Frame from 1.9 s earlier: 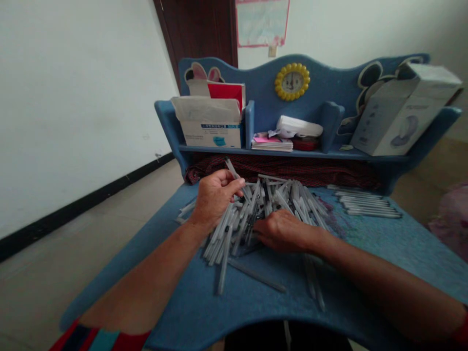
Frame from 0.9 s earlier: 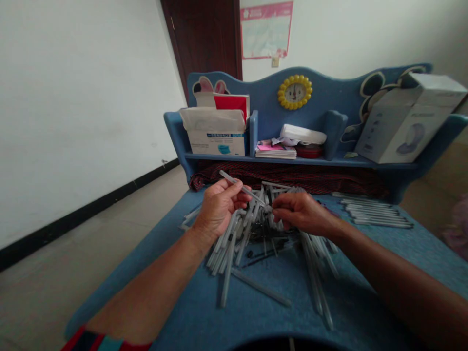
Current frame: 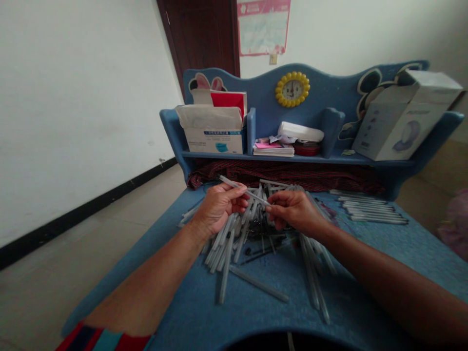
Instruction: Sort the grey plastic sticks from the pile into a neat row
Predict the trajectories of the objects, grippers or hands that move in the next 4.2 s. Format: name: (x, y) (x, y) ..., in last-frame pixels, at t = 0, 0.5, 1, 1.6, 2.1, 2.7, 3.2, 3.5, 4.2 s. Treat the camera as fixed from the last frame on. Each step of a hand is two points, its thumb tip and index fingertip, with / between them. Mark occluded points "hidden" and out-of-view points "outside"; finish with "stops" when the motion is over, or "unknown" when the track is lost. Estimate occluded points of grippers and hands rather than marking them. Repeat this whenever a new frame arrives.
grey translucent plastic stick: (245, 192) (247, 192) (250, 192) (297, 188) hidden hidden (389, 223) stops
grey translucent plastic stick: hidden hidden hidden hidden hidden (312, 268) (312, 268) (311, 269) (281, 221)
left hand: (247, 190)/(245, 190) (252, 191)/(248, 192) (254, 192)/(251, 194) (265, 194)/(258, 209) (272, 216)/(265, 223) (267, 225)/(264, 230) (269, 228)/(265, 232) (269, 229)/(265, 233) (274, 231)/(291, 215)
right hand: (265, 210)/(267, 210) (268, 209)/(268, 213) (269, 207)/(272, 215) (271, 213)/(259, 214) (380, 217)/(374, 221) (370, 218)/(360, 219) (313, 245)/(316, 248) (307, 242)/(318, 249) (284, 234)/(298, 243)

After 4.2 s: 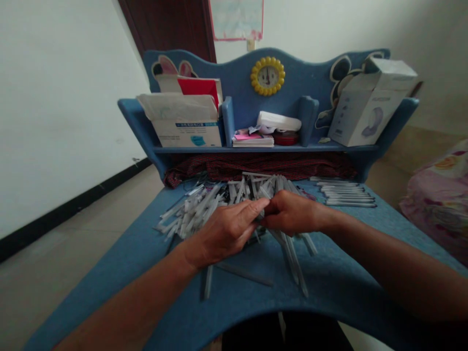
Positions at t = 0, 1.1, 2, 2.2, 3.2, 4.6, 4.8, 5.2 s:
grey translucent plastic stick: (260, 213) (234, 192) (234, 192) (233, 192) (238, 197) (247, 199) stops
thin dark pen refill: hidden hidden (263, 176) (258, 178) (256, 185) (259, 186) hidden hidden
left hand: (255, 224)/(269, 206) (230, 198)/(234, 199) (229, 198)/(233, 198) (229, 197)/(233, 198) (235, 204)/(238, 203) (245, 212)/(246, 212) (247, 214)/(249, 214) (250, 216)/(249, 216)
right hand: (265, 225)/(278, 232) (259, 235)/(261, 241) (290, 158)/(292, 159) (289, 160)/(291, 160) (279, 168)/(281, 169) (267, 176)/(267, 180) (263, 179)/(263, 183) (263, 181)/(262, 185)

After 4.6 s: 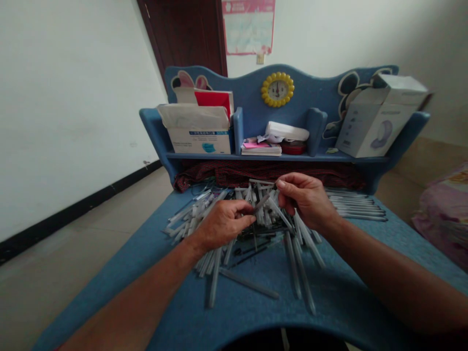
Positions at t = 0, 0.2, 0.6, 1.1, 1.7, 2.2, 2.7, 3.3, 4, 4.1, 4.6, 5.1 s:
grey translucent plastic stick: (257, 207) (257, 209) (259, 208) (260, 216) (265, 226) (263, 228) (262, 225) (262, 222) (262, 215) (262, 214) (261, 213) (261, 209)
left hand: (253, 219)/(254, 219) (256, 221)/(257, 221) (259, 223)/(258, 223) (259, 232)/(259, 231) (262, 242)/(259, 240) (258, 243)/(255, 242) (256, 239)/(253, 238) (258, 234)/(253, 234) (258, 229)/(252, 228) (258, 228)/(253, 227) (256, 222)/(253, 224) (254, 214)/(253, 216)
right hand: (277, 185)/(277, 188) (274, 188)/(272, 191) (273, 190)/(272, 193) (274, 201)/(275, 204) (285, 220)/(284, 221) (276, 219)/(292, 227) (275, 215)/(293, 225) (275, 216)/(287, 220) (275, 207)/(288, 216) (276, 210)/(280, 212) (276, 208)/(284, 214) (274, 202)/(290, 212)

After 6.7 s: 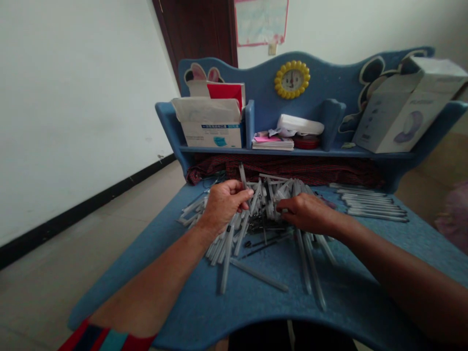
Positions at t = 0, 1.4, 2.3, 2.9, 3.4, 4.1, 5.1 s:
grey translucent plastic stick: (244, 185) (241, 191) (243, 190) (264, 213) (256, 207) (226, 185) (222, 184)
left hand: (254, 192)/(250, 195) (248, 198)/(243, 202) (251, 194)/(246, 198) (273, 213)/(266, 217) (264, 209)/(257, 211) (235, 184)/(231, 188) (230, 182)/(226, 186)
right hand: (285, 213)/(281, 214) (262, 235)/(261, 237) (284, 213)/(285, 217) (329, 226)/(317, 224) unknown

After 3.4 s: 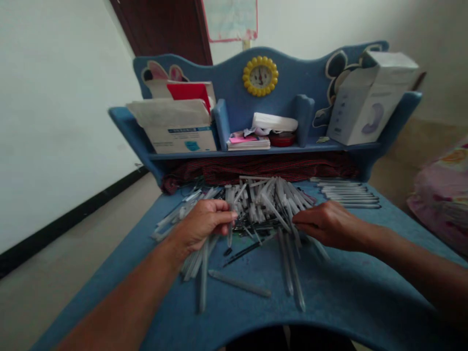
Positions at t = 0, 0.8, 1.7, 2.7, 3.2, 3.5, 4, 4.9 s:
grey translucent plastic stick: (231, 216) (188, 197) (184, 196) (165, 190) (176, 189) (188, 192) (209, 201) (214, 201)
left hand: (240, 218)/(233, 221) (207, 195)/(203, 198) (202, 193)/(198, 197) (187, 185)/(184, 191) (195, 186)/(193, 188) (204, 189)/(202, 190) (221, 200)/(218, 200) (227, 200)/(222, 206)

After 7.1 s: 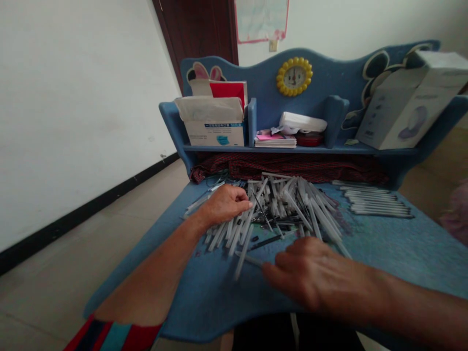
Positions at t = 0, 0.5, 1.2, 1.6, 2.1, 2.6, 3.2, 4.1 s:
grey translucent plastic stick: (244, 253) (236, 246) hidden hidden (250, 196) (251, 195) (254, 203) (232, 176)
thin dark pen refill: hidden hidden hidden hidden (277, 193) (277, 191) (264, 198) hidden
left hand: (254, 205)/(249, 211) (251, 200)/(247, 204) (253, 198)/(250, 194) (253, 201)/(252, 196) (246, 199)/(249, 198) (245, 200)/(250, 200) (248, 211)/(252, 214) (235, 178)/(230, 174)
right hand: (286, 281)/(285, 290) (247, 260)/(248, 269) (273, 235)/(274, 240) (274, 241)/(274, 245) (287, 196)/(288, 199) (296, 192)/(294, 197) (282, 194)/(281, 200) (266, 201)/(271, 204)

